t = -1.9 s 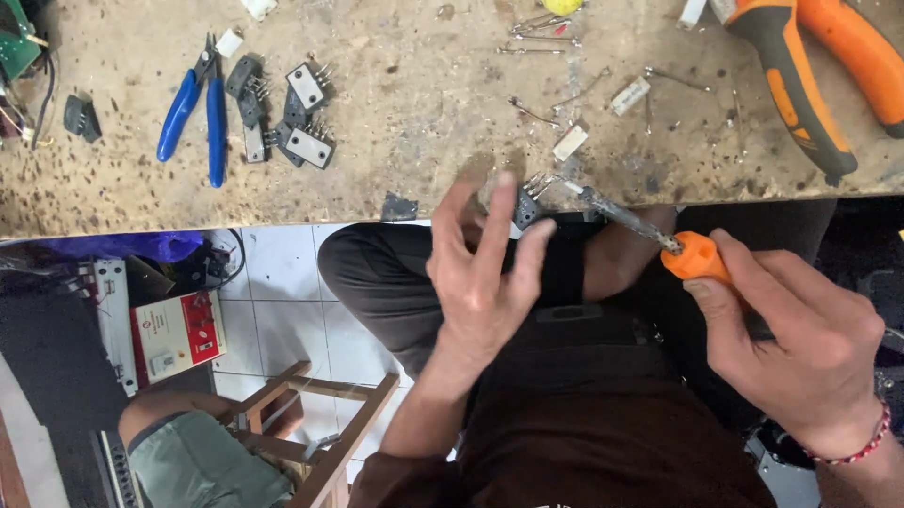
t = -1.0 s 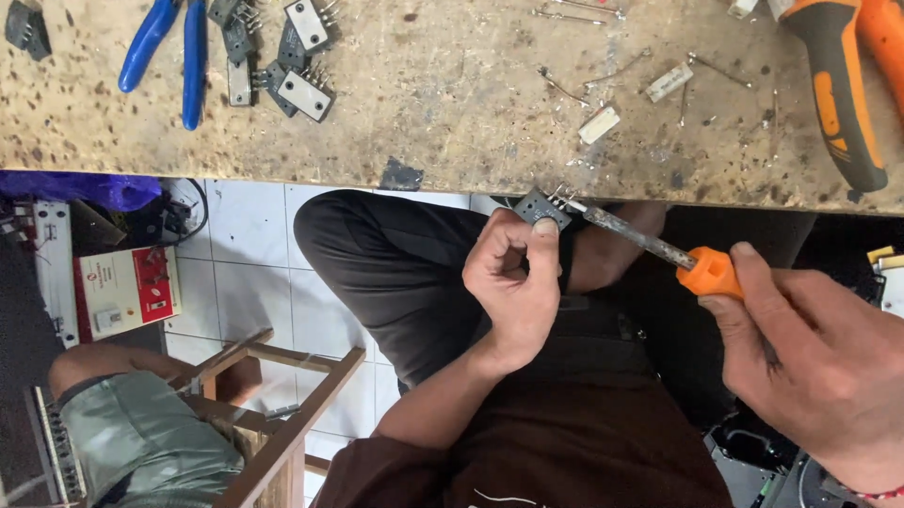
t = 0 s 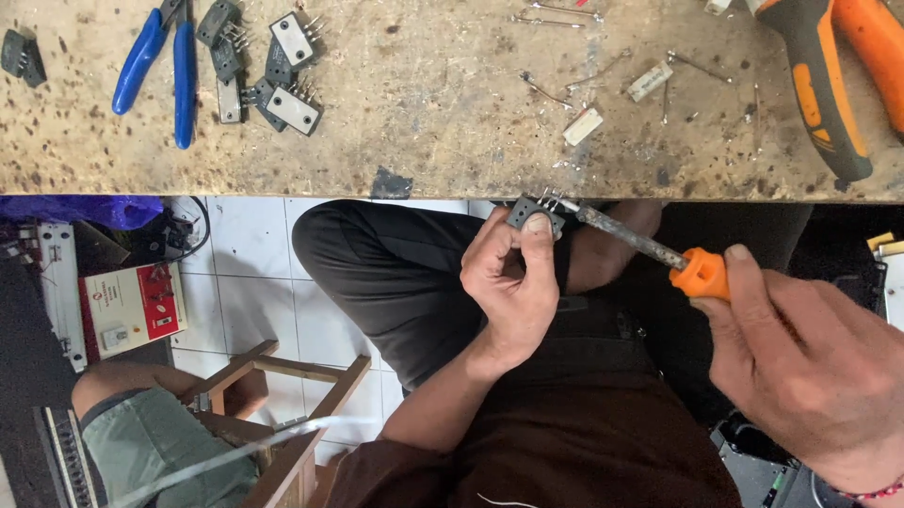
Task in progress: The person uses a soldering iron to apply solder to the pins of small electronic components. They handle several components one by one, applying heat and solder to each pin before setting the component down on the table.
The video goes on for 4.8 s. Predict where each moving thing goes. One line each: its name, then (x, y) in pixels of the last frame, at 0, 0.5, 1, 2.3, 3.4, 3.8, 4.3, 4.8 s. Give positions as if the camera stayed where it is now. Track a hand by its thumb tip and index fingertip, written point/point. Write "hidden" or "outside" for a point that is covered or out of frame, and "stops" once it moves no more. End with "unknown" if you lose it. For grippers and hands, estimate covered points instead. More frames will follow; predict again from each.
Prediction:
orange-handled soldering iron: (691, 268) (693, 262) (691, 266) (685, 264) (692, 250) (702, 245) (681, 268) (684, 269)
left hand: (539, 221)/(536, 264) (535, 222)/(532, 265) (531, 220)/(513, 269) (526, 217)/(509, 277) (527, 221)/(529, 272) (525, 223)/(529, 271) (521, 222)/(521, 275) (524, 219)/(524, 267)
right hand: (699, 292)/(727, 252) (696, 286)/(733, 248) (697, 294)/(729, 252) (689, 293)/(728, 250) (696, 284)/(739, 237) (710, 274)/(749, 226) (689, 291)/(721, 248) (694, 294)/(723, 251)

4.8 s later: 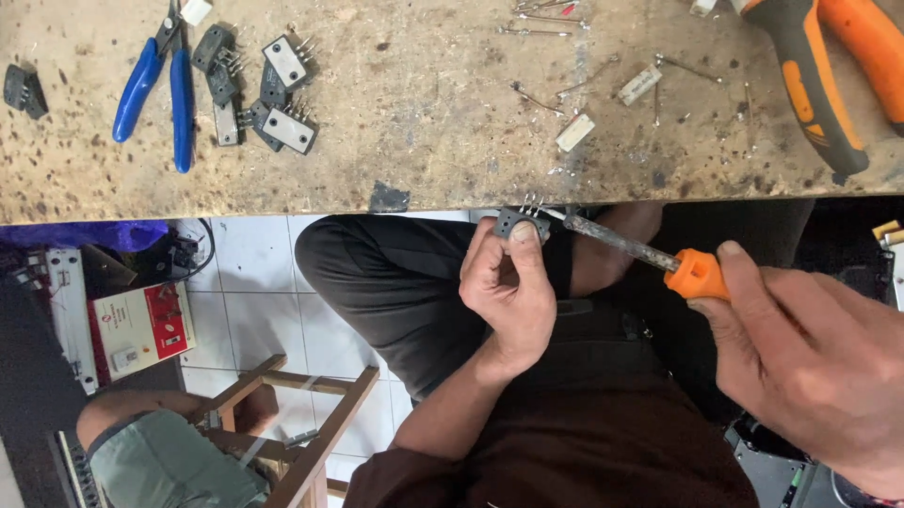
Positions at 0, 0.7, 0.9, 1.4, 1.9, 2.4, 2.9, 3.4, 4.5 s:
orange-handled soldering iron: (686, 270) (686, 267) (689, 271) (675, 259) (673, 270) (677, 258) (676, 242) (697, 245) (689, 242)
black three-pin power transistor with metal back: (523, 227) (522, 226) (523, 226) (519, 231) (519, 230) (519, 230) (561, 248) (602, 270) (513, 230)
left hand: (523, 227)/(526, 274) (526, 227)/(527, 263) (523, 227)/(522, 273) (510, 228)/(547, 259) (509, 227)/(536, 266) (507, 223)/(526, 256) (548, 242)/(547, 280) (544, 271)/(567, 316) (504, 223)/(490, 267)
right hand: (698, 294)/(725, 250) (690, 293)/(722, 245) (699, 303)/(727, 252) (685, 281)/(710, 244) (686, 285)/(705, 253) (679, 261)/(708, 243) (670, 264)/(686, 260) (619, 277)/(624, 261) (697, 271)/(719, 211)

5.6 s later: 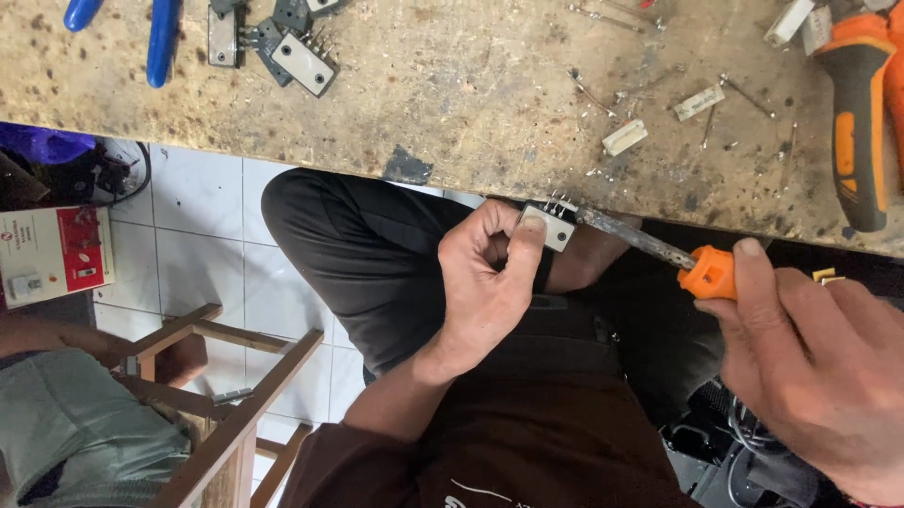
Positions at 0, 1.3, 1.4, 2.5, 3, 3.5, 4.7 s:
orange-handled soldering iron: (702, 270) (729, 287) (715, 277) (696, 272) (703, 277) (701, 274) (716, 271)
right hand: (703, 302)/(740, 245) (727, 315)/(771, 274) (719, 302)/(755, 263) (705, 294)/(736, 256) (706, 295)/(742, 257) (703, 294)/(738, 255) (719, 295)/(757, 259)

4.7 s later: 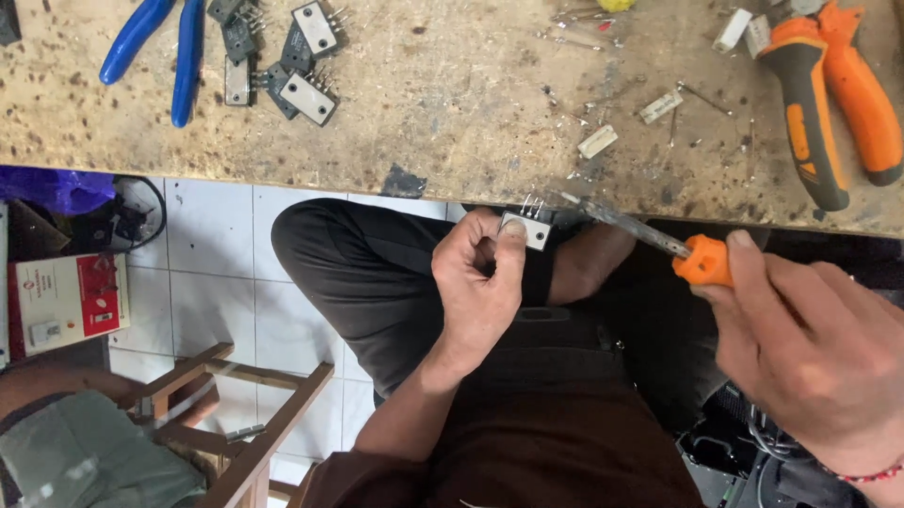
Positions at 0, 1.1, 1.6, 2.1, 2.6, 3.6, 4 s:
orange-handled soldering iron: (696, 258) (683, 260) (720, 277) (731, 300) (671, 272) (689, 266) (674, 277)
black three-pin power transistor with metal back: (524, 231) (525, 230) (504, 224) (521, 229) (524, 226) stops
left hand: (516, 224)/(506, 260) (519, 226)/(510, 257) (498, 227)/(490, 253) (511, 231)/(511, 252) (519, 224)/(507, 257) (531, 227)/(521, 244) (532, 224)/(517, 244)
right hand: (702, 281)/(732, 243) (686, 282)/(718, 240) (731, 308)/(766, 283) (751, 326)/(769, 281) (684, 294)/(703, 256) (696, 291)/(727, 252) (682, 296)/(713, 256)

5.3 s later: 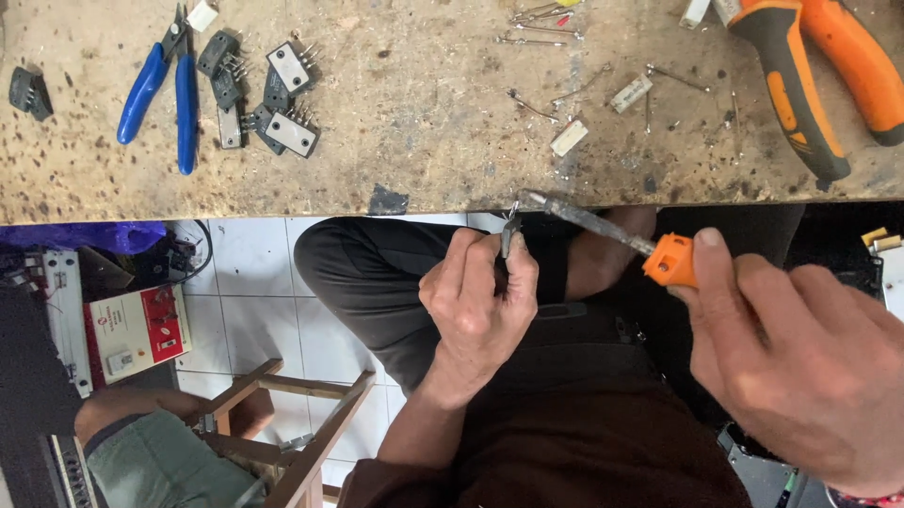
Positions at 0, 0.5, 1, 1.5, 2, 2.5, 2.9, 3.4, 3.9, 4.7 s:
orange-handled soldering iron: (667, 258) (664, 267) (651, 258) (649, 262) (668, 244) (632, 232) (636, 230) (679, 264) (669, 269) (666, 273)
black three-pin power transistor with metal back: (510, 234) (497, 234) (495, 233) (494, 234) (504, 245) (555, 266) (525, 243) (502, 238) stops
left hand: (511, 232)/(503, 254) (489, 231)/(476, 274) (487, 227)/(485, 265) (484, 227)/(487, 266) (490, 241)/(500, 272) (545, 265)/(547, 283) (522, 239)/(529, 273) (505, 232)/(493, 270) (507, 236)/(488, 271) (504, 232)/(475, 276)
right hand: (684, 286)/(705, 238) (672, 291)/(699, 245) (661, 275)/(681, 232) (659, 285)/(681, 240) (687, 264)/(690, 218) (586, 276)/(584, 269) (605, 265)/(608, 243) (689, 283)/(704, 236) (678, 282)/(694, 238) (688, 273)/(692, 246)

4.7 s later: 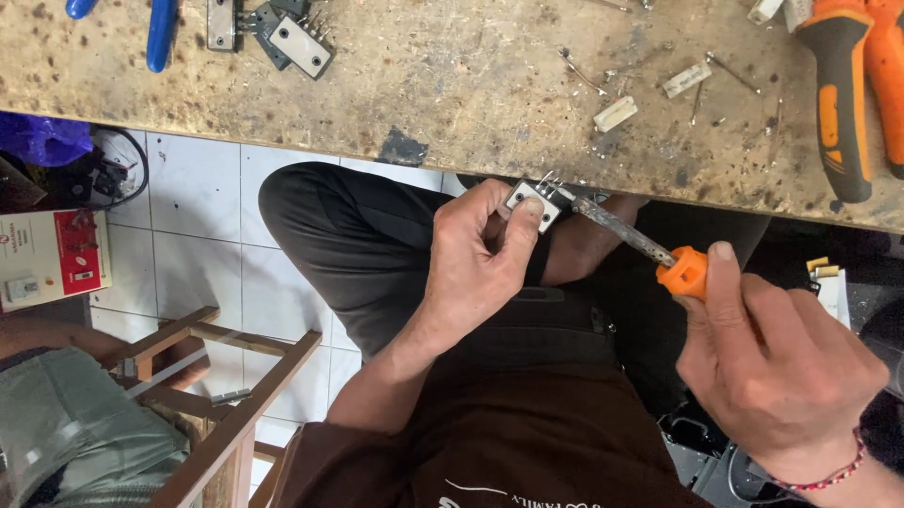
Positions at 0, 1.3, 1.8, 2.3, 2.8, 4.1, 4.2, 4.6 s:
black three-pin power transistor with metal back: (531, 206) (534, 203) (534, 202) (534, 204) (537, 204) (554, 232) stops
left hand: (534, 202)/(495, 244) (536, 199)/(511, 243) (537, 200)/(502, 244) (538, 199)/(499, 244) (539, 200)/(508, 243) (554, 225)/(559, 260) (555, 228)/(562, 260) (553, 232)/(555, 269)
right hand: (699, 271)/(714, 245) (691, 277)/(715, 245) (692, 268)/(719, 235) (687, 261)/(718, 231) (692, 260)/(726, 229) (688, 267)/(707, 245) (712, 261)/(710, 243) (679, 266)/(705, 244)

